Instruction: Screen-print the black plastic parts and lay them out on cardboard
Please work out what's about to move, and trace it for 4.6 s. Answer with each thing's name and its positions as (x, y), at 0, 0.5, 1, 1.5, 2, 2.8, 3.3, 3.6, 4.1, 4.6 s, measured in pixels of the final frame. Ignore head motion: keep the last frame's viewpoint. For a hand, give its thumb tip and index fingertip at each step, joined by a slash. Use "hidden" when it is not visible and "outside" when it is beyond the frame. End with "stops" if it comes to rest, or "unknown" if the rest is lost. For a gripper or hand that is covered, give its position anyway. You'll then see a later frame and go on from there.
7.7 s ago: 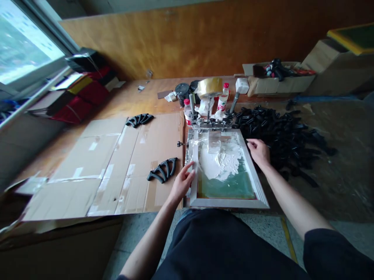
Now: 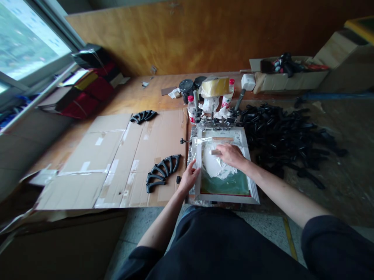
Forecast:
aluminium screen-printing frame: (224, 163) (225, 164) (233, 159) (231, 119) stops
ink-covered squeegee: (217, 153) (216, 171) (221, 112) stops
black plastic handle: (165, 166) (165, 166) (165, 166) (165, 166) (165, 166) (159, 166) (157, 166) (148, 141) (149, 130) (149, 130)
black plastic handle: (160, 171) (160, 171) (160, 171) (160, 171) (160, 171) (160, 171) (156, 167) (146, 140) (145, 128) (145, 128)
black plastic handle: (155, 177) (155, 177) (155, 177) (155, 177) (155, 177) (155, 177) (150, 168) (140, 139) (140, 128) (140, 128)
black plastic handle: (154, 185) (154, 185) (154, 185) (154, 185) (154, 185) (154, 185) (147, 174) (137, 142) (135, 130) (135, 130)
black plastic handle: hidden hidden hidden (218, 163) (159, 199) (135, 180) (133, 177) (128, 145) (130, 132) (130, 132)
left hand: (200, 168)/(196, 160) (199, 168)/(196, 161) (189, 149)/(198, 153) (211, 159)/(215, 163) (156, 191)/(166, 190) (139, 177)/(138, 185) (154, 176)/(150, 169) (146, 148)/(142, 142) (146, 139)/(139, 134) (151, 167)/(145, 167)
right hand: (218, 155)/(216, 155) (224, 171)/(216, 172) (244, 120)/(244, 118) (224, 164)/(226, 165) (168, 178)/(167, 175) (155, 175)/(159, 171) (153, 175)/(154, 170) (159, 187)/(154, 178) (153, 185)/(152, 180) (264, 163)/(258, 160)

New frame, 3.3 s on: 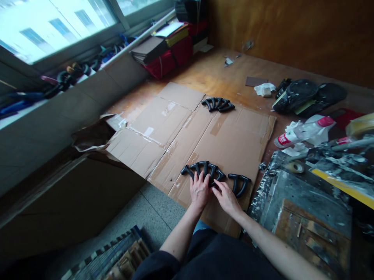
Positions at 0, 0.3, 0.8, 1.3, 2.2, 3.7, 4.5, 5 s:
aluminium screen-printing frame: (351, 179) (351, 179) (351, 179) (351, 179) outside (338, 256) hidden hidden
black plastic handle: (218, 176) (217, 139) (222, 125) stops
black plastic handle: (212, 172) (213, 136) (217, 122) stops
black plastic handle: (205, 169) (208, 131) (212, 119) stops
black plastic handle: (196, 170) (201, 131) (205, 117) stops
black plastic handle: (188, 171) (193, 131) (199, 117) stops
black plastic handle: hidden hidden hidden outside (336, 257) hidden (320, 269) (227, 184)
left hand: (211, 185)/(209, 174) (211, 147)/(210, 137) (215, 135)/(210, 125) (213, 175)/(203, 167) outside (304, 245)/(287, 215) outside/(337, 279) (234, 188)/(224, 189)
right hand: (215, 188)/(214, 180) (213, 202)/(209, 187) (213, 203)/(212, 194) outside (335, 258)/(320, 239) (351, 261)/(347, 246) (326, 264)/(324, 264) outside

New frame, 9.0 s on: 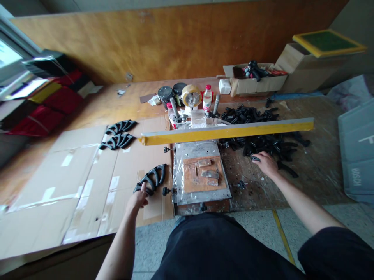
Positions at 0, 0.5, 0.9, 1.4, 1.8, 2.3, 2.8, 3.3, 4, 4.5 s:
aluminium screen-printing frame: (219, 131) (225, 126) (217, 162) (211, 167) (210, 166) (210, 167) (218, 152) (220, 132) (220, 132) (217, 151)
ink-covered squeegee: (198, 119) (198, 119) (198, 119) (191, 152) (190, 170) (195, 181) (193, 128) stops
black plastic handle: (257, 159) (199, 168) hidden hidden hidden hidden hidden (187, 182) (137, 193) (134, 199)
black plastic handle: hidden (258, 164) (258, 164) (258, 164) (258, 164) (258, 164) (258, 164) (258, 164) (211, 166) hidden
right hand: (254, 160)/(252, 157) (202, 171)/(195, 169) unknown

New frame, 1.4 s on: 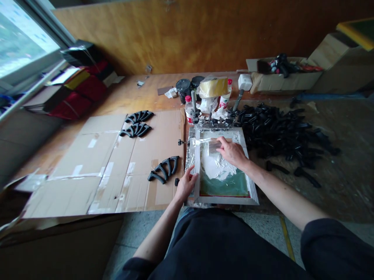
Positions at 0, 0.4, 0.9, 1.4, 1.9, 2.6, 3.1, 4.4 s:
aluminium screen-printing frame: (223, 164) (223, 164) (223, 165) (241, 149) (249, 129) (249, 129) (242, 148) (225, 166)
ink-covered squeegee: (216, 146) (213, 164) (217, 176) (221, 121) (221, 121) (221, 121) (221, 121) (218, 160)
black plastic handle: hidden hidden hidden hidden (203, 176) (153, 179) (153, 184) (153, 184)
black plastic handle: (277, 167) (277, 167) (277, 167) (277, 167) (277, 167) (227, 164) hidden hidden
left hand: (197, 174)/(195, 167) (196, 174)/(195, 169) (196, 173)/(195, 168) (175, 141)/(193, 141) (211, 175)/(216, 178) (162, 173)/(163, 183) (182, 141)/(195, 141) (197, 171)/(195, 165)
right hand: (217, 150)/(215, 143) (221, 165)/(216, 167) (222, 174)/(215, 173) (257, 126)/(252, 128) (213, 173)/(213, 175) (234, 165)/(226, 162) (233, 161)/(229, 159) (217, 163)/(211, 158)

